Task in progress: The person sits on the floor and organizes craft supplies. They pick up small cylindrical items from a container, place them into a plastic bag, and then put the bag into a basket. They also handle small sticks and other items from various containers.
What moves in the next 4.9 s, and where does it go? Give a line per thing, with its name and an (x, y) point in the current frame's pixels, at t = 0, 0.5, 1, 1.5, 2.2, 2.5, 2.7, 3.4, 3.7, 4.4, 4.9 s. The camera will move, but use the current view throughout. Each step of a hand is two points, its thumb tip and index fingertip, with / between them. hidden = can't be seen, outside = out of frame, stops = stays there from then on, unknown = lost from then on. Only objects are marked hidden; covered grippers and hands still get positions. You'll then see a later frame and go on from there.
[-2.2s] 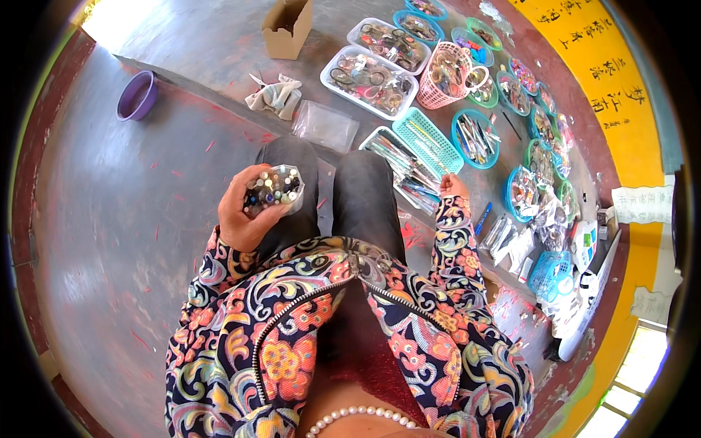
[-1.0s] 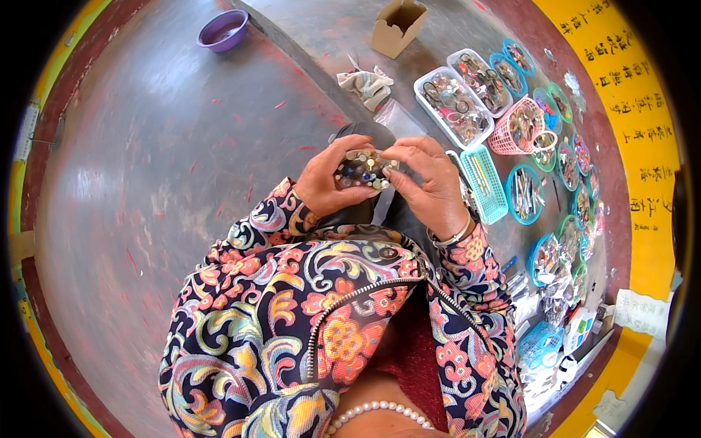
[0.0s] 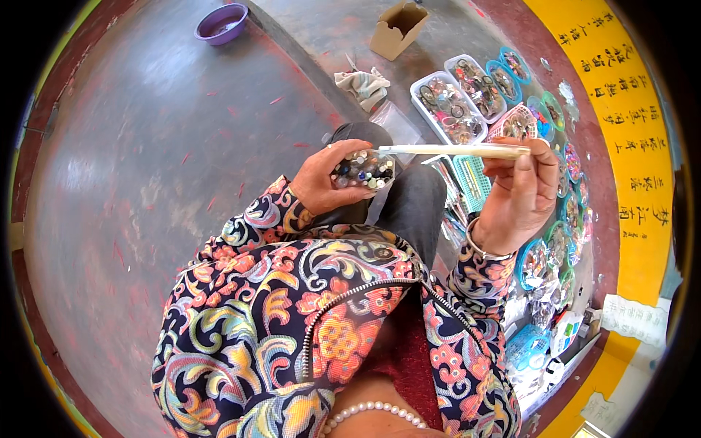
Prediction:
cream pen: (451, 150) (489, 140) (483, 193) (471, 189) hidden hidden hidden hidden hidden hidden hidden
blue and white pen: hidden hidden hidden hidden hidden (367, 173) (394, 170) (462, 149) (490, 165) (450, 193) hidden
left hand: (365, 193)/(367, 147) (367, 191)/(369, 146) (366, 188)/(367, 145) (368, 188)/(369, 142) (369, 195)/(367, 137) (371, 194)/(370, 137) (369, 196)/(369, 140) (367, 191)/(367, 143) (362, 189)/(365, 141) (356, 189)/(357, 140) (353, 193)/(351, 135)
right hand: (522, 155)/(525, 143) (534, 170)/(530, 167) (501, 213)/(498, 213) (475, 206)/(472, 207) (386, 186)/(392, 165) (377, 184)/(380, 167) (420, 175)/(429, 157) (515, 166)/(511, 163) (519, 183)/(513, 185) (475, 200)/(470, 199) (450, 150)/(447, 144)

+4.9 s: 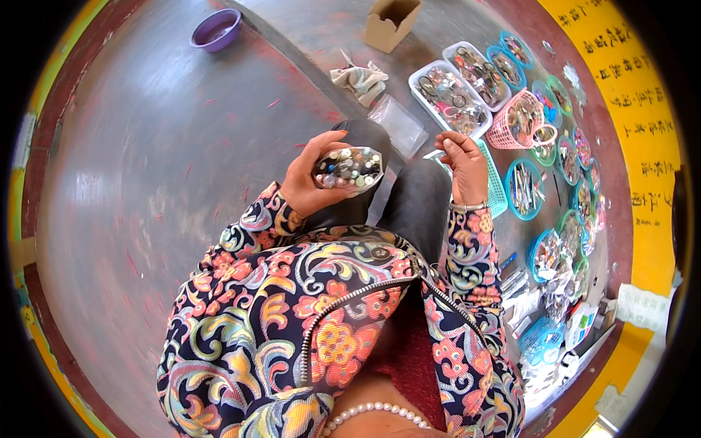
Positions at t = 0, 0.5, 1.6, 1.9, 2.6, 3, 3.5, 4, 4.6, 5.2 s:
white patterned pen: hidden hidden (381, 165) (449, 139) (492, 173) (468, 184) hidden hidden hidden hidden
translucent gray pen: hidden hidden hidden hidden hidden hidden hidden hidden (361, 155) (446, 114)
left hand: (349, 193)/(342, 134) (358, 188)/(352, 144) (362, 188)/(354, 140) (361, 186)/(356, 143) (359, 185)/(352, 138) (358, 186)/(351, 139) (354, 185)/(347, 137) (363, 184)/(353, 141) (369, 188)/(358, 141) (364, 182)/(355, 138)
right hand: (448, 142)/(445, 135) (366, 179)/(367, 164) (414, 164)/(418, 146) (517, 140)/(508, 126) (512, 191)/(509, 191) (485, 196)/(482, 196) (483, 165)/(480, 162) (370, 170)/(372, 156) (373, 161)/(381, 151) (507, 141)/(499, 134)

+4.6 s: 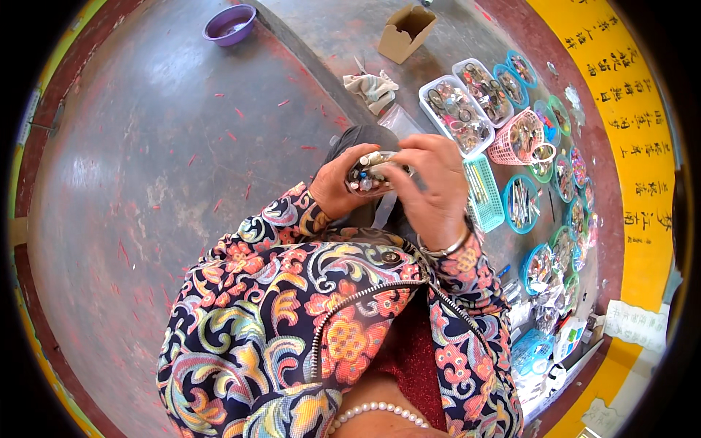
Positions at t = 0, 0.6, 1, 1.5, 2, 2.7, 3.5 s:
translucent gray pen: (383, 161) (459, 129) (467, 131) (489, 188) (475, 189) hidden hidden
left hand: (382, 193)/(376, 148) (377, 188)/(372, 145) (371, 187)/(367, 145) (369, 185)/(364, 140) (367, 188)/(360, 145) (368, 192)/(367, 151) (378, 193)/(373, 155)
right hand: (395, 168)/(403, 159) (513, 159)/(507, 151) (498, 167)/(497, 157) (506, 208)/(505, 206) (492, 203)/(491, 203) (453, 148)/(451, 137) (514, 142)/(505, 131)

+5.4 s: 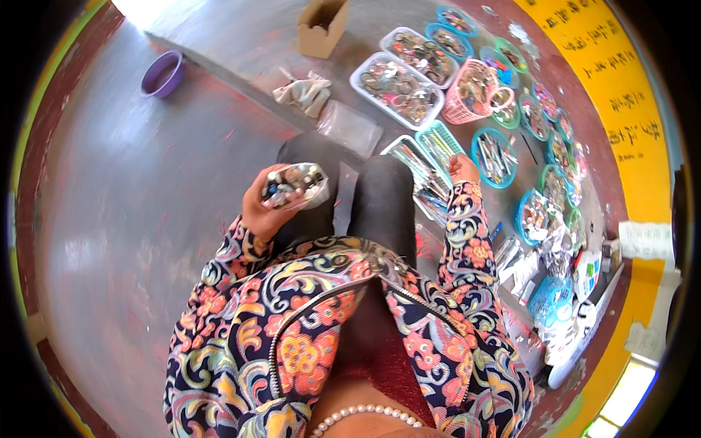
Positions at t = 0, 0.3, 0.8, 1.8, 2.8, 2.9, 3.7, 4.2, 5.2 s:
slim black pen: hidden hidden hidden (342, 114) (438, 127) (456, 149) (443, 151) (443, 151) hidden
left hand: (300, 205)/(289, 169) (304, 203)/(289, 167) (310, 205)/(302, 172) (308, 204)/(297, 171) (305, 205)/(292, 168) (306, 205)/(292, 168) (302, 205)/(290, 171) (307, 206)/(299, 171) (310, 205)/(306, 176)
right hand: (458, 157)/(456, 154) (386, 142)/(383, 133) (294, 183)/(282, 166) (400, 126)/(394, 110) (468, 153)/(464, 153) (476, 168)/(473, 167) (446, 161)/(442, 159) (346, 167)/(342, 152) (418, 107)/(408, 103)

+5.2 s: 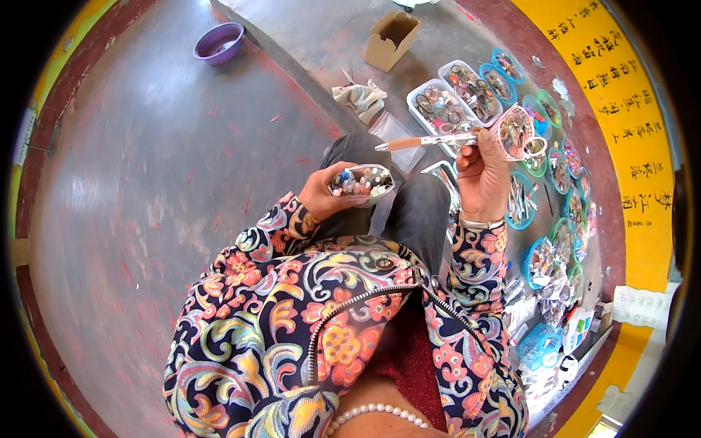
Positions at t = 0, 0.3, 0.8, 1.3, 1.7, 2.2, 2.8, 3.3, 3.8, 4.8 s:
clear plastic container of pens: (361, 184) (355, 179) (344, 177) (340, 183) (340, 182) (349, 183) (370, 191) (356, 189) (356, 182) (347, 175)
white pen with brown grip: (427, 141) (429, 136) (475, 162) (475, 199) (471, 195) hidden hidden hidden hidden hidden
blue pen: hidden hidden hidden hidden hidden hidden (357, 181) (346, 175) (400, 130) (477, 198)
left hand: (362, 200)/(363, 172) (356, 193)/(355, 163) (338, 187)/(335, 155) (330, 192)/(325, 160) (330, 188)/(325, 157) (338, 188)/(343, 164) (372, 203)/(374, 177) (361, 195)/(363, 168) (355, 196)/(357, 167) (339, 187)/(337, 153)
right hand: (488, 134)/(479, 129) (480, 140)/(475, 137) (500, 182)/(495, 181) (490, 218)/(484, 216) (482, 207)/(479, 207) (452, 187)/(448, 186) (379, 185)/(376, 164) (355, 173)/(346, 163) (463, 115)/(453, 106) (492, 219)/(489, 219)

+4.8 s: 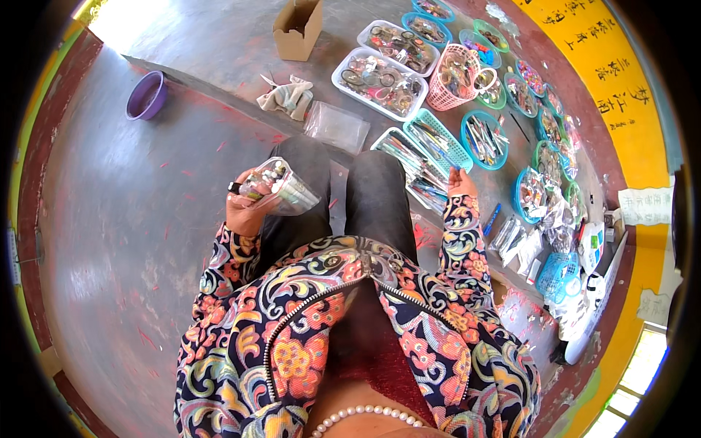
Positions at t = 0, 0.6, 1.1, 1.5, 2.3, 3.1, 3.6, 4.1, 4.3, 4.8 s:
clear plastic container of pens: (279, 188) (278, 191) (286, 191) (291, 202) (283, 190) (275, 191) (279, 189) (282, 191) (282, 198) (287, 191)
blue pen: (440, 152) (430, 141) hidden hidden hidden hidden hidden hidden hidden hidden
thick black pen: (241, 191) (242, 189) (225, 206) (203, 232) (323, 116) (425, 144) (410, 142) (410, 142) (410, 142) hidden
multicolored striped pen: hidden hidden hidden hidden hidden hidden hidden hidden (261, 200) (301, 146)
left hand: (275, 203)/(262, 171) (274, 205)/(266, 198) (293, 203)/(284, 172) (304, 209)/(300, 183) (288, 197)/(276, 174) (269, 204)/(255, 172) (282, 200)/(272, 170) (285, 201)/(278, 172) (290, 203)/(284, 175) (290, 203)/(285, 170)
right hand: (463, 168)/(459, 169) (433, 156)/(428, 157) (303, 166)/(297, 140) (270, 203)/(263, 192) (425, 111)/(415, 103) (447, 157)/(446, 160) (416, 140)/(412, 135) (283, 200)/(265, 176) (275, 201)/(259, 183) (342, 108)/(337, 98)

